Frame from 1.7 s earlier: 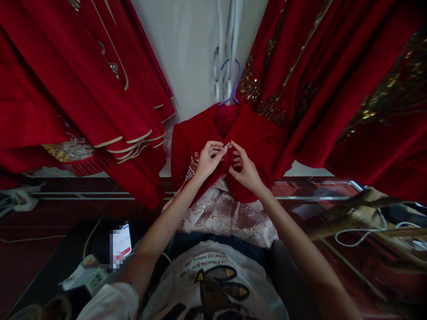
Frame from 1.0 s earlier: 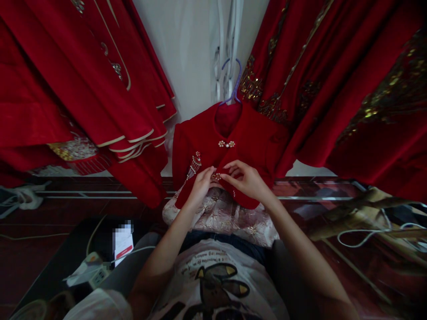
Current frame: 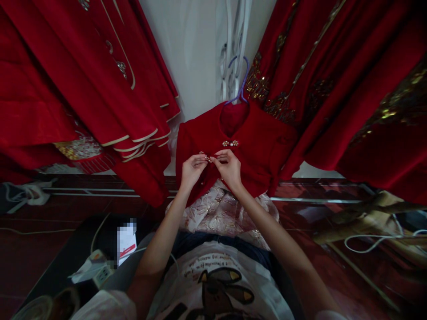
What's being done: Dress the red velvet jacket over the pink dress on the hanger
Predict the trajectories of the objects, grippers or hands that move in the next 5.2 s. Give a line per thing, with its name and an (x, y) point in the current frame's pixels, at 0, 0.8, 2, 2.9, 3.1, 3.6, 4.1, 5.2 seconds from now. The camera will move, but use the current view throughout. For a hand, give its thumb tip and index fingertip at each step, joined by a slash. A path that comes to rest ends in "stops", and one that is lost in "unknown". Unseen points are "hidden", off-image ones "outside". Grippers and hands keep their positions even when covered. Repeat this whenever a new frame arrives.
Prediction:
left hand: (207, 163)/(205, 157) (206, 165)/(203, 158) (212, 192)/(209, 184) (208, 187)/(209, 185) (203, 183)/(205, 177) (205, 183)/(207, 181) (211, 187)/(211, 185) (209, 158)/(210, 160)
right hand: (213, 157)/(217, 156) (215, 160)/(215, 158) (216, 190)/(216, 185) (215, 184)/(213, 183) (219, 182)/(217, 180) (226, 176)/(225, 176) (217, 187)/(218, 183) (228, 190)/(227, 188)

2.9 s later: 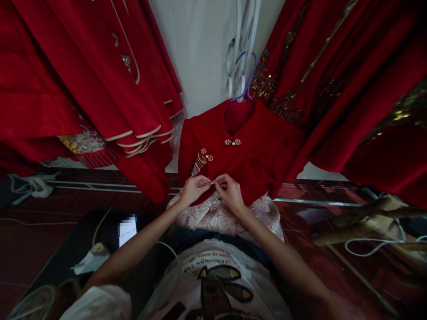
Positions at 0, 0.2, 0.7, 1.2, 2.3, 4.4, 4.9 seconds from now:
red velvet jacket: (233, 151) (233, 151) (234, 152) (233, 150) (234, 151) (243, 131) (280, 159)
pink brocade dress: (223, 219) (223, 219) (223, 219) (223, 219) (223, 219) (223, 219) (233, 188)
left hand: (211, 185)/(211, 183) (205, 181)/(207, 175) (208, 181)/(210, 179) (214, 185)/(213, 184) (212, 156)/(213, 158) unknown
right hand: (217, 182)/(216, 181) (221, 181)/(220, 178) (229, 175)/(228, 175) (219, 185)/(220, 182) (231, 189)/(230, 187) (280, 117)/(303, 119) unknown

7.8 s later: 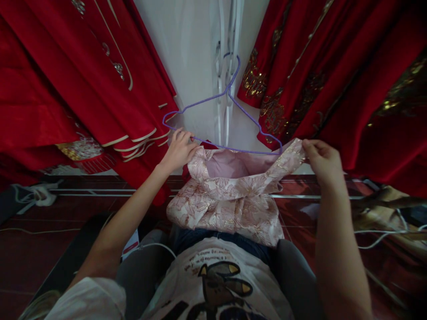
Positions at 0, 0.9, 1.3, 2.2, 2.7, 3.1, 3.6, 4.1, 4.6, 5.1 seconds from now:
red velvet jacket: (208, 145) (208, 145) (208, 145) (208, 145) (189, 168) (179, 157) (186, 155) (195, 153) (196, 147) (208, 141)
pink brocade dress: (228, 194) (227, 188) (225, 187) (226, 187) (228, 185) (229, 184) (230, 188) (225, 190) stops
left hand: (198, 149)/(199, 148) (177, 129)/(181, 131) (169, 138)/(173, 139) (182, 115)/(186, 116) (195, 155)/(193, 152) (182, 125)/(180, 124) unknown
right hand: (302, 144)/(300, 145) (283, 118)/(281, 121) (284, 117)/(282, 121) (285, 122)/(284, 124) (283, 121)/(282, 130) (281, 121)/(284, 127) (282, 121)/(289, 130) (237, 130)/(234, 131) (218, 126)/(216, 124) (224, 114)/(223, 123)

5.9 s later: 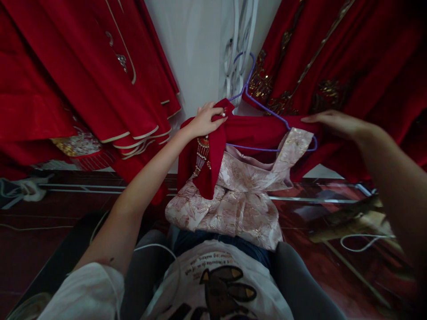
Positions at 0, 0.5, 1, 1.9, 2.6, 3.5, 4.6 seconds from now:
red velvet jacket: (230, 135) (237, 136) (240, 139) (237, 138) (240, 140) (240, 152) (242, 152)
left hand: (225, 119)/(224, 119) (223, 121)/(221, 122) (223, 122)/(219, 123) (223, 125)/(221, 123) (214, 151)/(219, 144) (228, 154)/(227, 150) (236, 150)/(234, 151)
right hand: (299, 123)/(299, 130) (300, 140)/(307, 131) (305, 156)/(288, 141) (262, 157)/(270, 149) (261, 143)/(265, 133) (238, 152)/(238, 147) (242, 148)/(239, 140)

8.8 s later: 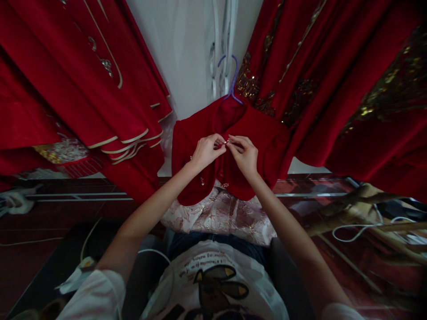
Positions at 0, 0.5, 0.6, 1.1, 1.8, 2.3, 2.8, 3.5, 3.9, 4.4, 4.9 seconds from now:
left hand: (224, 147)/(225, 144) (226, 148)/(225, 146) (226, 149)/(225, 146) (227, 146)/(226, 146) (222, 144)/(226, 148) (219, 158)/(218, 153) (201, 164)/(199, 158) (201, 160)/(200, 155) (200, 158)/(201, 154) (197, 161)/(196, 155) (202, 190)/(205, 183)
right hand: (230, 144)/(229, 136) (230, 145)/(229, 137) (229, 146)/(229, 138) (229, 144)/(229, 137) (231, 174)/(232, 159) (242, 175)/(245, 164) (210, 162)/(212, 158) (203, 158)/(206, 155) (204, 155)/(205, 154) (206, 159)/(204, 155) (221, 183)/(221, 180)

